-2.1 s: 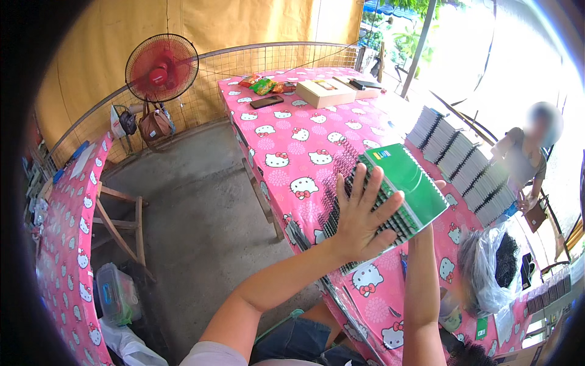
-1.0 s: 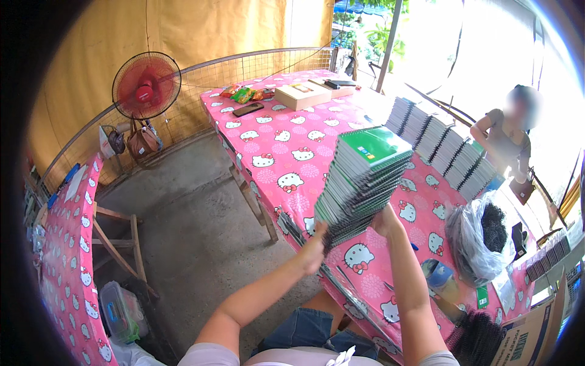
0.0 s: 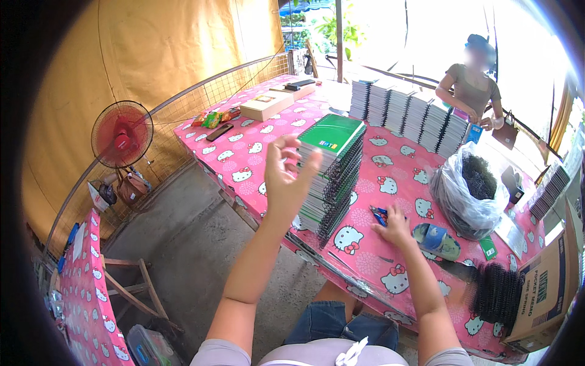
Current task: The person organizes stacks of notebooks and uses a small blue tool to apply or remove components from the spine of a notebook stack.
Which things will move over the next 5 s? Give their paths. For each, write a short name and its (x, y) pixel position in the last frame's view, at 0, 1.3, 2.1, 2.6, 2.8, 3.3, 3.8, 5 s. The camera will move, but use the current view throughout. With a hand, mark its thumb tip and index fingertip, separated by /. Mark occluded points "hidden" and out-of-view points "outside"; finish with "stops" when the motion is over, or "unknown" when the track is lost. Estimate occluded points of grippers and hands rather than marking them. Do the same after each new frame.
blue-handled cutting pliers: (380, 215) (357, 165) (355, 168) (357, 170) (363, 174) (362, 182) (363, 187) (357, 200)
bunch of black spiral coil offcuts: hidden hidden hidden (320, 173) (311, 174) (310, 174) (311, 177) (310, 192)
left hand: (315, 153)/(293, 137) (335, 167)/(327, 163) (334, 167)/(322, 164) (334, 168)/(322, 163) (327, 167)/(313, 163) (328, 172)/(311, 162) (330, 179)/(314, 169) (327, 195)/(311, 183)
right hand: (374, 225)/(389, 205) (352, 178)/(372, 159) (346, 181)/(373, 166) (349, 181)/(376, 172) (352, 184)/(380, 180) (351, 189)/(377, 184) (352, 195)/(378, 186) (347, 207)/(373, 199)

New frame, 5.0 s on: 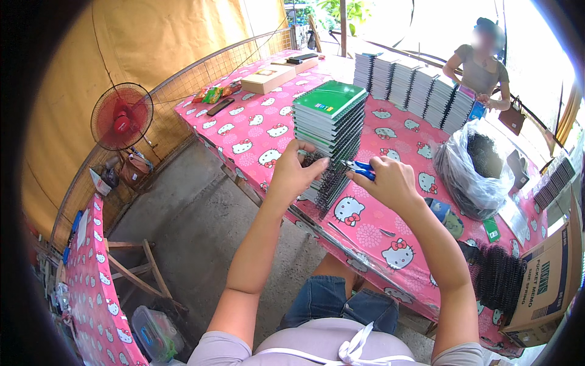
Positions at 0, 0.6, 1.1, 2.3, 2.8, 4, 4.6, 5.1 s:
blue-handled cutting pliers: (359, 168) (353, 171) (352, 180) (349, 188) (347, 195) (345, 199) (354, 196) (347, 197)
bunch of black spiral coil offcuts: (310, 159) (311, 165) (312, 170) (311, 180) (307, 184) (310, 190) (304, 192) (311, 194)
left hand: (327, 162)/(311, 150) (327, 169)/(311, 153) (329, 175)/(311, 158) (325, 185)/(312, 172) (322, 189)/(309, 178) (323, 194)/(312, 183) (321, 194)/(312, 188) (326, 198)/(314, 188)
right hand: (349, 175)/(375, 169) (343, 177)/(367, 169) (343, 191)/(368, 186) (339, 197)/(365, 195) (338, 202)/(363, 201) (338, 208)/(362, 204) (346, 204)/(368, 197) (340, 204)/(361, 192)

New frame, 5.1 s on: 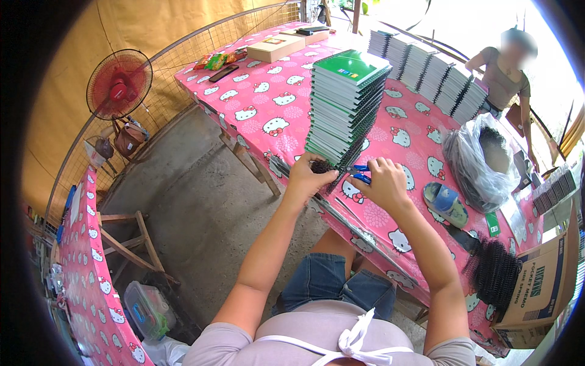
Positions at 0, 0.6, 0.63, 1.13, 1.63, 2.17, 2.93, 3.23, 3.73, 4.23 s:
blue-handled cutting pliers: (359, 173) (366, 176) (363, 175) (338, 204) (360, 213) (337, 234) stops
bunch of black spiral coil offcuts: (320, 167) (324, 166) (322, 166) (343, 158) (312, 179) (314, 201) (328, 210) (340, 218) (344, 218) (345, 215)
left hand: (336, 172)/(323, 160) (340, 171)/(325, 159) (341, 171)/(326, 159) (346, 169)/(334, 154) (322, 178)/(315, 171) (321, 195)/(316, 190) (333, 203)/(331, 197) (332, 197)/(344, 203) stops
right hand: (350, 180)/(373, 169) (354, 180)/(376, 173) (354, 180)/(375, 173) (351, 178)/(371, 173) (370, 184)/(384, 164) (338, 212)/(336, 205) (359, 216)/(355, 210) (339, 215)/(338, 210) (333, 220)/(327, 217) (327, 222)/(320, 219)

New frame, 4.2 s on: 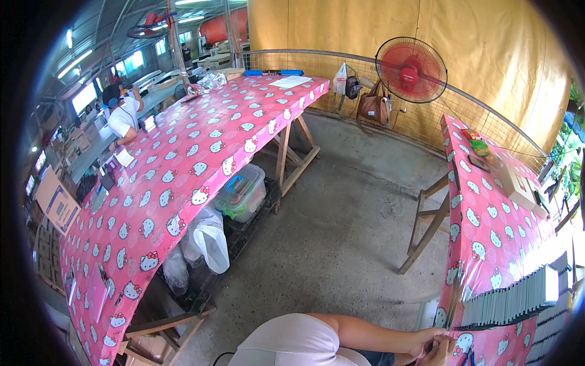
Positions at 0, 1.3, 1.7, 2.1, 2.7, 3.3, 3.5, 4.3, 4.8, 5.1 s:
left hand: (445, 330)/(442, 338) (445, 342)/(443, 343) (444, 337)/(442, 340) (445, 339)/(442, 344) (448, 338)/(444, 340) (449, 331)/(441, 338) (448, 331)/(445, 336) (449, 329)/(444, 333) (446, 324)/(449, 328) (447, 323)/(450, 325)
right hand: (436, 341)/(437, 335) (463, 357)/(478, 354) (467, 356)/(477, 355) (471, 359)/(480, 357) stops

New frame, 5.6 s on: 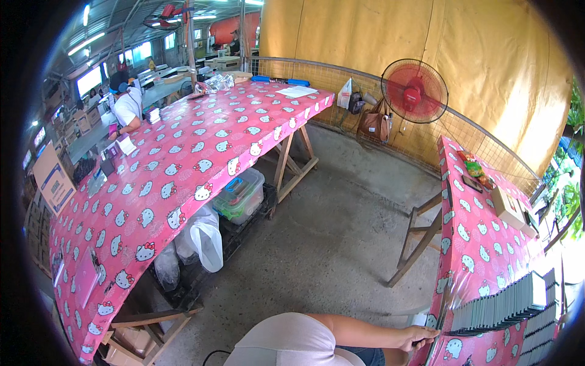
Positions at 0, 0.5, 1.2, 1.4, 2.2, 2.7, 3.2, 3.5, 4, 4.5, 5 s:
blue-handled cutting pliers: hidden hidden hidden hidden hidden outside (462, 354) (466, 345) (467, 342) (466, 347) (461, 350)
bunch of black spiral coil offcuts: (420, 342) (422, 342) (424, 341) (425, 340) (441, 327) (445, 331) (445, 316) (450, 320) stops
left hand: (439, 331)/(436, 335) (437, 328)/(436, 332) (440, 333)/(442, 331) (439, 335)/(444, 328) (441, 335)/(451, 326) (443, 337)/(455, 327) (455, 324)/(456, 321) (458, 331)/(461, 321) (458, 332)/(459, 325) (459, 329)/(457, 321) (455, 328)/(456, 320)
right hand: (460, 365)/(469, 363) outside/(468, 365) outside outside/(470, 365) (462, 365)/(469, 365) outside/(468, 365) (451, 352)/(460, 354) (453, 343)/(465, 344) (453, 342)/(465, 344) (454, 345)/(465, 352) (451, 345)/(456, 356)

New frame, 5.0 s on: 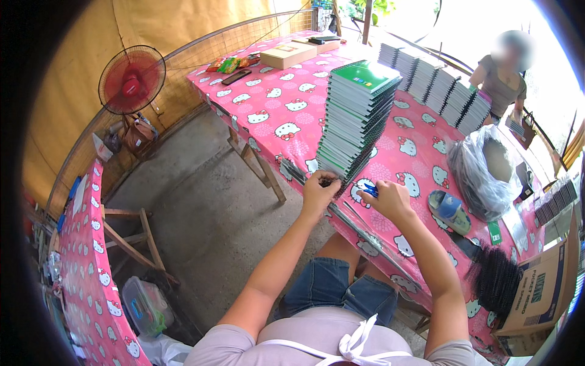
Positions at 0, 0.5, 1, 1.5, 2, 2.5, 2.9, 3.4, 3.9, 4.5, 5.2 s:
blue-handled cutting pliers: (369, 189) (370, 192) (365, 190) (361, 192) (358, 191) (402, 192) (408, 210) (406, 214) (412, 199) (392, 129) (385, 134)
bunch of black spiral coil offcuts: (326, 182) (327, 183) (331, 183) (334, 186) (336, 189) (342, 202) (449, 181) hidden hidden hidden hidden
left hand: (341, 181)/(334, 175) (344, 185)/(333, 178) (347, 190)/(337, 183) (343, 191)/(333, 183) (345, 195)/(335, 183) (356, 202)/(354, 199) (462, 169)/(459, 168) (500, 147)/(499, 132) (487, 98)/(478, 77) (400, 104)/(384, 101) (401, 110)/(375, 102)
right hand: (359, 193)/(378, 189) (359, 196)/(379, 190) (357, 193)/(377, 185) (355, 199)/(374, 194) (353, 198)/(371, 188) (405, 176)/(391, 199) (413, 185)/(397, 191) (414, 183)/(395, 191) (424, 186)/(405, 196) (385, 138)/(401, 119) (378, 140)/(389, 124)

